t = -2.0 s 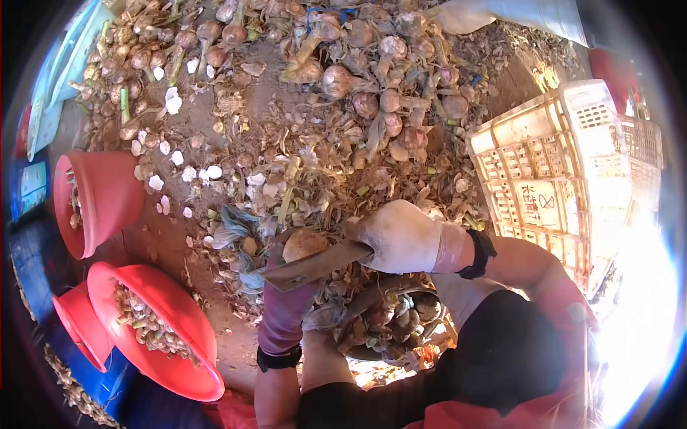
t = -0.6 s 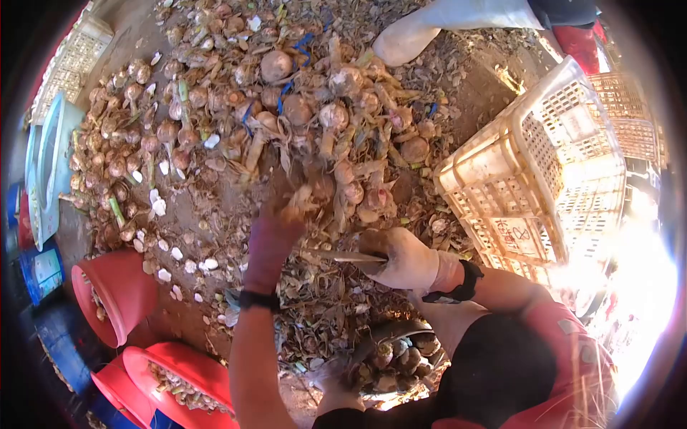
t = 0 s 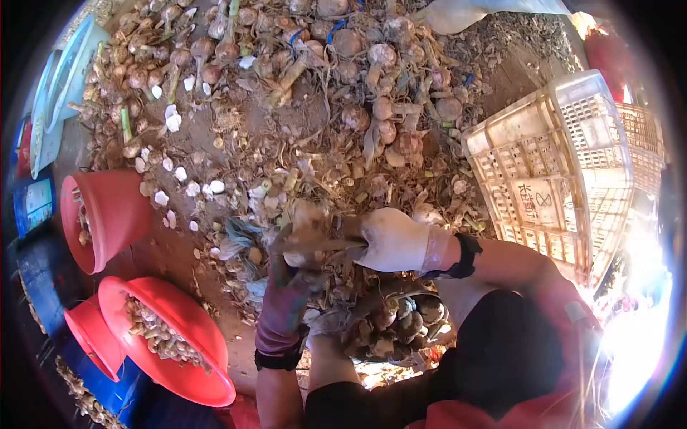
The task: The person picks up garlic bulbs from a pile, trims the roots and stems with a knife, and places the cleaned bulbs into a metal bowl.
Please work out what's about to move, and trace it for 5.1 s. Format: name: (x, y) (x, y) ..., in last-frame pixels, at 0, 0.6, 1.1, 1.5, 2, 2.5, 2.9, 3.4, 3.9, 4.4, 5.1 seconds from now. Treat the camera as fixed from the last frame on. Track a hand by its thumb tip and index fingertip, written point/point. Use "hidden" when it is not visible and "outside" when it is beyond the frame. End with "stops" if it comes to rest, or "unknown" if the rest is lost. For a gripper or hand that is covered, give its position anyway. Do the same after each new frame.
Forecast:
cleaver knife: (327, 246) (320, 271) (326, 274) (355, 211) (361, 199) (346, 219) (313, 252) (317, 240) (323, 257) (313, 310) (320, 204)
blue plastic string: (317, 34) (317, 34) (317, 34) (317, 34) (317, 34) (318, 77) (304, 82) stops
garlic bulb: (303, 247) (305, 259) (306, 262) (379, 337) hidden hidden hidden hidden hidden hidden hidden
large garlic bulb: hidden hidden hidden hidden (270, 86) (291, 211) (291, 275) (311, 276) (314, 283) (301, 291) (298, 341)
garlic bulb: hidden hidden hidden hidden (309, 52) (290, 152) (263, 152) stops
left hand: (319, 279)/(297, 238) (331, 287)/(293, 248) (328, 287)/(294, 260) (392, 381)/(405, 318) (282, 98)/(251, 75) (268, 199)/(289, 186) (311, 285)/(312, 268) (324, 296)/(271, 249) (293, 301)/(282, 277) (314, 314)/(288, 289) (324, 364)/(277, 314)
right hand: (351, 255)/(351, 238) (360, 266)/(355, 249) (358, 261)/(346, 244) (359, 215)/(365, 208) (385, 201)/(387, 191) (371, 225)/(376, 215) (345, 253)/(340, 239) (346, 267)/(337, 249) (348, 282)/(346, 267) (347, 309)/(341, 292) (350, 231)/(358, 213)

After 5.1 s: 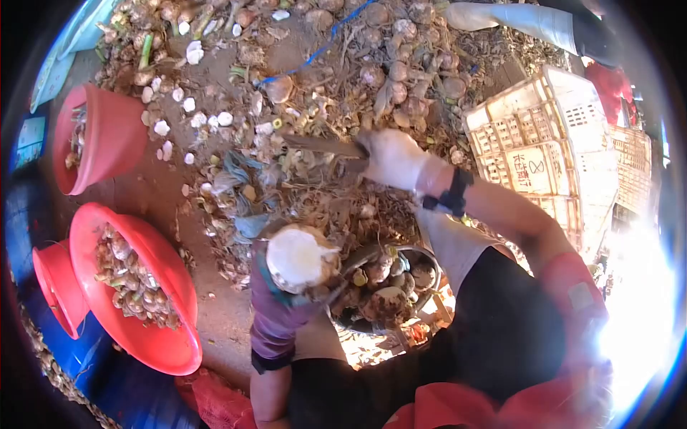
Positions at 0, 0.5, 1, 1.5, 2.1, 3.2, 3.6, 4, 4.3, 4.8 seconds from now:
cleaver knife: (327, 147) (324, 155) (324, 155) (324, 155) hidden (320, 155) (353, 153) (347, 127) (313, 189) (311, 216)
metal bowl: (383, 287) (383, 287) (388, 285) (94, 276) (95, 345) (375, 276) stops
blue plastic string: (325, 45) (325, 45) (325, 45) (325, 45) (325, 45) (325, 45) (338, 26) (331, 49) (333, 65) (341, 73)
large garlic bulb: (299, 258) (349, 305) hidden hidden hidden hidden hidden hidden hidden hidden
garlic bulb: (279, 88) (279, 88) (279, 88) (279, 88) (279, 88) (279, 88) (272, 81) (271, 156) (290, 179) (293, 201)
left hand: (329, 287)/(279, 228) (356, 325)/(351, 280) (334, 313)/(323, 271) (179, 343)/(165, 344) (193, 336)/(186, 336) (201, 242)/(191, 224) (281, 96)/(277, 80) (284, 169)/(269, 148) (299, 197)/(282, 176) (312, 214)/(281, 189)
right hand: (360, 165)/(368, 151) (419, 252)/(419, 237) (408, 254)/(403, 251) (122, 242)/(104, 217) (79, 338)/(66, 339) (372, 163)/(369, 159) (400, 175)/(384, 153) (382, 157)/(383, 140) (358, 199)/(359, 182) (359, 210)/(350, 191)

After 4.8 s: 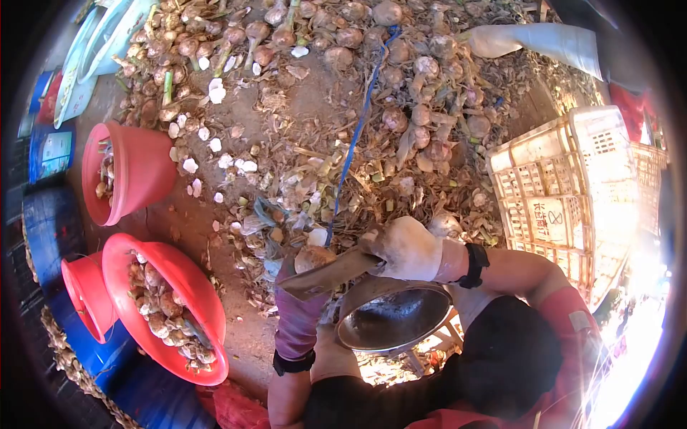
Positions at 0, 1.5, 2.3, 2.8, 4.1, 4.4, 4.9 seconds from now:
cleaver knife: (331, 272) (367, 231) (430, 195) (440, 179) (345, 169) (426, 75) (356, 218)
blue plastic string: (357, 131) (357, 131) hidden hidden (344, 234) (276, 262) (261, 242)
garlic bulb: (313, 261) (345, 306) (396, 312) stops
garlic bulb: (394, 119) (394, 119) (394, 119) (395, 120) hidden hidden (340, 203)
left hand: (330, 274)/(304, 245) (366, 319)/(352, 288) (333, 238)/(329, 206) (398, 133)/(384, 108) (359, 235)/(330, 184) (263, 256)/(249, 231) (355, 223)/(334, 189)
right hand: (375, 269)/(368, 251) (390, 240)/(395, 228) (449, 212)/(450, 203) (456, 204)/(456, 190) (354, 226)/(353, 212) (401, 143)/(399, 122) (384, 222)/(383, 205)

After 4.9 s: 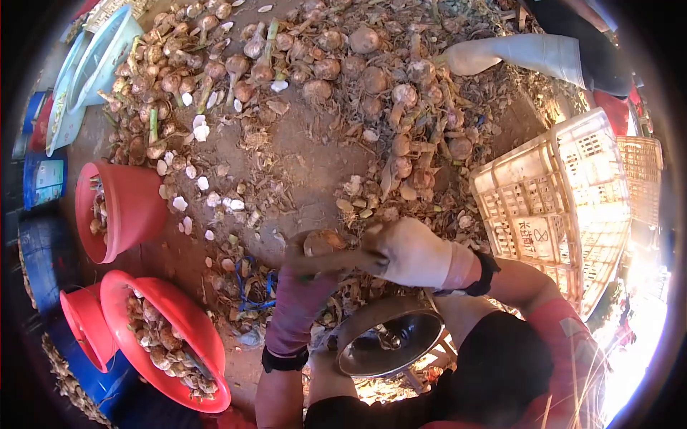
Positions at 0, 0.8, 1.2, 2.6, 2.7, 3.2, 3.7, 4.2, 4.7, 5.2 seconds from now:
cleaver knife: (338, 262) (356, 210) (325, 274) (351, 206) (333, 213) (323, 225) (319, 275) (366, 223) (400, 197) (366, 211)
garlic bulb: (323, 246) (315, 277) (289, 254) hidden hidden hidden hidden hidden hidden hidden
garlic bulb: hidden hidden hidden (284, 199) (289, 223) (315, 247) (312, 259) (391, 335) hidden hidden
pinkish garlic bulb: hidden hidden hidden (240, 119) (240, 119) (240, 119) (240, 119) (240, 119) (238, 123) (211, 140)
left hand: (338, 265)/(317, 232) (331, 295)/(308, 252) (278, 274)/(274, 248) (282, 200)/(283, 195) (295, 218)/(298, 212) (328, 269)/(304, 228) (326, 271)/(306, 255) (381, 337)/(387, 290) (254, 132)/(248, 114) (198, 134)/(217, 134)
right hand: (366, 262)/(365, 245) (368, 230)/(378, 229) (357, 285)/(360, 277) (373, 221)/(382, 213) (357, 226)/(369, 218) (337, 249)/(341, 241) (357, 275)/(360, 258) (372, 235)/(374, 224) (401, 207)/(404, 203) (376, 230)/(380, 224)

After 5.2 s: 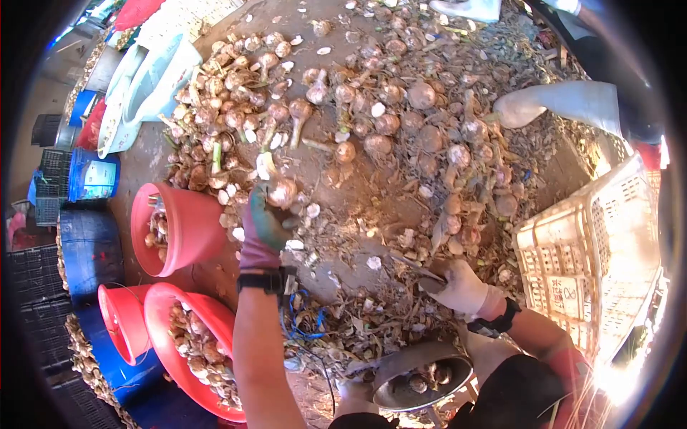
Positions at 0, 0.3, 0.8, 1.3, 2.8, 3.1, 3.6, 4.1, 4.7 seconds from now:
cleaver knife: (416, 268) (378, 288) (413, 284) (388, 296) (455, 252) (429, 243) (401, 281) (389, 319) (380, 359)
pinkish garlic bulb: (281, 192) (333, 290) (354, 328) (371, 306) hidden hidden hidden hidden hidden
small brown garlic bulb: (345, 152) (345, 152) (345, 152) (345, 152) (350, 173) (362, 207) (384, 269) (375, 310) (337, 305)
left hand: (269, 186)/(288, 188) (344, 296)/(350, 287) (354, 330)/(353, 313) (379, 319)/(373, 289) (350, 182)/(340, 163) (361, 232)/(344, 204) (395, 286)/(386, 264) (387, 332)/(378, 314) (329, 313)/(333, 299)
right hand: (424, 286)/(428, 280) (400, 293)/(407, 286) (408, 294)/(418, 288) (408, 311)/(416, 304) (456, 263)/(458, 259) (441, 264)/(445, 262) (426, 291)/(432, 283) (415, 315)/(419, 304) (409, 358)/(411, 347)

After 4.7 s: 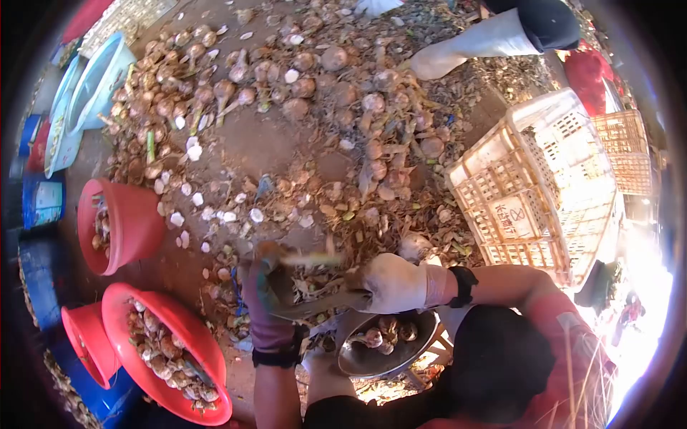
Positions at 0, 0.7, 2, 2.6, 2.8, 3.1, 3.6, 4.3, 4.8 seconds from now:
cleaver knife: (322, 305) (388, 212) (362, 229) (326, 259) (370, 237) (373, 205) (401, 176) (342, 267) (362, 230)
garlic bulb: (378, 169) (378, 169) (341, 296) (315, 282) (315, 290) hidden hidden hidden hidden
brown garlic bulb: hidden hidden (341, 166) (341, 166) (341, 166) (341, 166) (350, 173) (324, 249) (287, 277)
left hand: (258, 260)/(262, 247) (373, 250)/(367, 228) (335, 294)/(323, 272) (300, 277)/(305, 264) (328, 292)/(321, 278) (354, 278)/(346, 248) (354, 185)/(349, 163) (343, 271)/(327, 238) (286, 296)/(283, 273)
right hand: (354, 298)/(353, 286) (389, 228)/(387, 220) (367, 240)/(371, 233) (356, 266)/(358, 256) (370, 246)/(378, 240) (387, 221)/(392, 219) (410, 200)/(411, 198) (374, 263)/(378, 246) (369, 252)/(369, 247)

